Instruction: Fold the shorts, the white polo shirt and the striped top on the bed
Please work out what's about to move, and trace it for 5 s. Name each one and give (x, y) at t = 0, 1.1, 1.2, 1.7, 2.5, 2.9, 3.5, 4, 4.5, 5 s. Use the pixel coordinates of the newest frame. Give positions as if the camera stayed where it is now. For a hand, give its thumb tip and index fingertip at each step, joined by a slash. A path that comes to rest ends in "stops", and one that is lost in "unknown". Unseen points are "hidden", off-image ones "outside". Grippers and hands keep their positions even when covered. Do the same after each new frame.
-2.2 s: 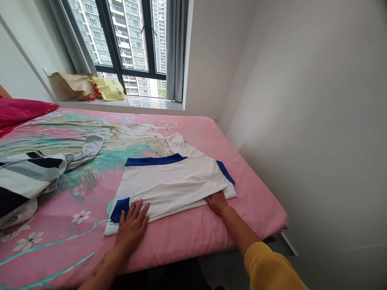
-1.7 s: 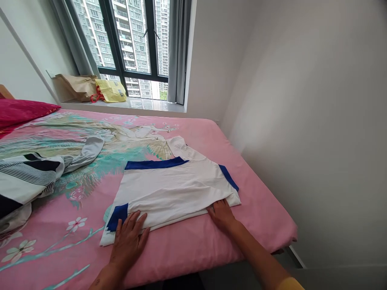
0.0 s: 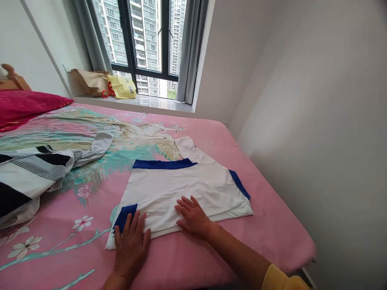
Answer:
white shirt with blue trim: (180, 191) (182, 194) (182, 193) (184, 194) (181, 231) (175, 234) (179, 227) (176, 226) (173, 224) (170, 221)
left hand: (146, 230)/(145, 212) (129, 237)/(135, 217) (119, 246)/(134, 224) (120, 243)/(136, 223) outside/(102, 273) (135, 279)/(156, 259) (132, 261)/(133, 237) (136, 261)/(143, 240) (159, 245)/(163, 225) (191, 229)/(203, 224)
right hand: (181, 215)/(178, 203) (234, 223)/(227, 207) (247, 226)/(235, 209) (239, 212)/(228, 203) (262, 285)/(242, 263) (195, 273)/(189, 253) (183, 258)/(182, 238) (186, 223)/(186, 208) (202, 226)/(203, 210) (261, 255)/(252, 240)

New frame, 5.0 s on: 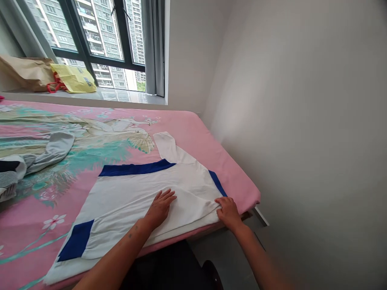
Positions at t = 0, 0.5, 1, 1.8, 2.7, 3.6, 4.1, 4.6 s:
white shirt with blue trim: (148, 201) (149, 199) (147, 199) (151, 200) (151, 203) (151, 189) (152, 189) (151, 184)
left hand: (167, 203)/(177, 198) (177, 198)/(180, 188) (181, 204)/(183, 191) (182, 204)/(183, 192) (101, 182)/(103, 176) (115, 169)/(115, 167) (129, 176)/(127, 166) (127, 176)/(125, 166)
right hand: (222, 208)/(216, 201) (214, 207)/(211, 200) (224, 207)/(224, 199) (212, 220)/(207, 213) (179, 174)/(178, 171) (182, 156)/(184, 157) (170, 146)/(172, 146) (173, 151)/(175, 153)

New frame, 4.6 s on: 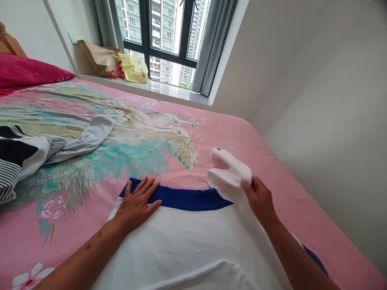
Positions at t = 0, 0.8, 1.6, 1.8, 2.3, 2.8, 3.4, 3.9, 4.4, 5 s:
white shirt with blue trim: (197, 238) (196, 245) (193, 265) (201, 274) outside outside outside outside outside outside
left hand: (160, 200)/(160, 181) (159, 199)/(159, 181) (149, 192)/(159, 180) (137, 189)/(145, 186) (77, 260)/(98, 259) outside/(86, 287) outside/(83, 281) outside outside/(87, 284) outside

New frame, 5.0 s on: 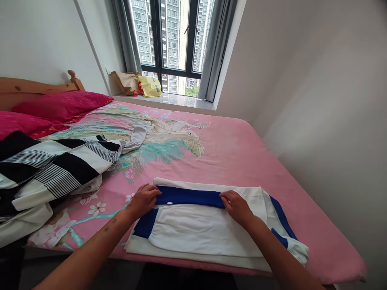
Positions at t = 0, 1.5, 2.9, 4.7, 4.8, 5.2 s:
white shirt with blue trim: (209, 222) (201, 221) (205, 214) (217, 205) (210, 205) (211, 206)
left hand: (155, 196)/(163, 196) (161, 181)/(159, 182) (184, 191)/(184, 182) (266, 233)/(277, 230) stops
right hand: (223, 198)/(218, 198) (236, 183)/(233, 183) (244, 186)/(240, 184) unknown

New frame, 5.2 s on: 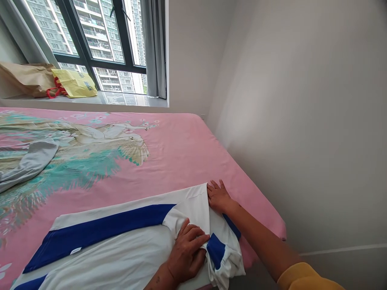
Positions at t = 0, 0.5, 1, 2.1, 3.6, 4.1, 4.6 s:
white shirt with blue trim: (138, 240) (137, 243) (118, 267) outside hidden outside (147, 260)
left hand: (200, 251)/(212, 240) (196, 257)/(212, 239) (194, 264)/(206, 256) outside unknown
right hand: (205, 197)/(201, 189) (202, 189)/(201, 182) (215, 216)/(213, 207) unknown

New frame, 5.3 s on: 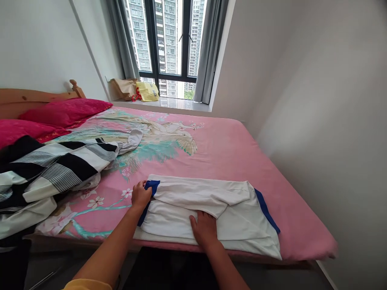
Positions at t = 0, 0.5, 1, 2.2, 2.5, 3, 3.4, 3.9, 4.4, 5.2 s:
white shirt with blue trim: (203, 211) (194, 207) (188, 207) (187, 207) (188, 207) (194, 210) (189, 210) (186, 209) (198, 214) (199, 217)
left hand: (152, 188)/(151, 183) (205, 220)/(207, 221) (221, 210)/(215, 213) (217, 214)/(222, 216) (212, 213)/(217, 213) (188, 200)/(185, 187) (195, 205)/(191, 193) (213, 217)/(216, 221) (177, 196)/(176, 185) (128, 199)/(131, 193)
right hand: (192, 216)/(196, 212) (214, 220)/(207, 214) (237, 192)/(237, 194) (236, 178)/(239, 184) (240, 176)/(240, 178) (224, 200)/(232, 193) (249, 190)/(244, 187) (246, 190)/(245, 190) (203, 203)/(206, 192) (199, 211)/(205, 196)

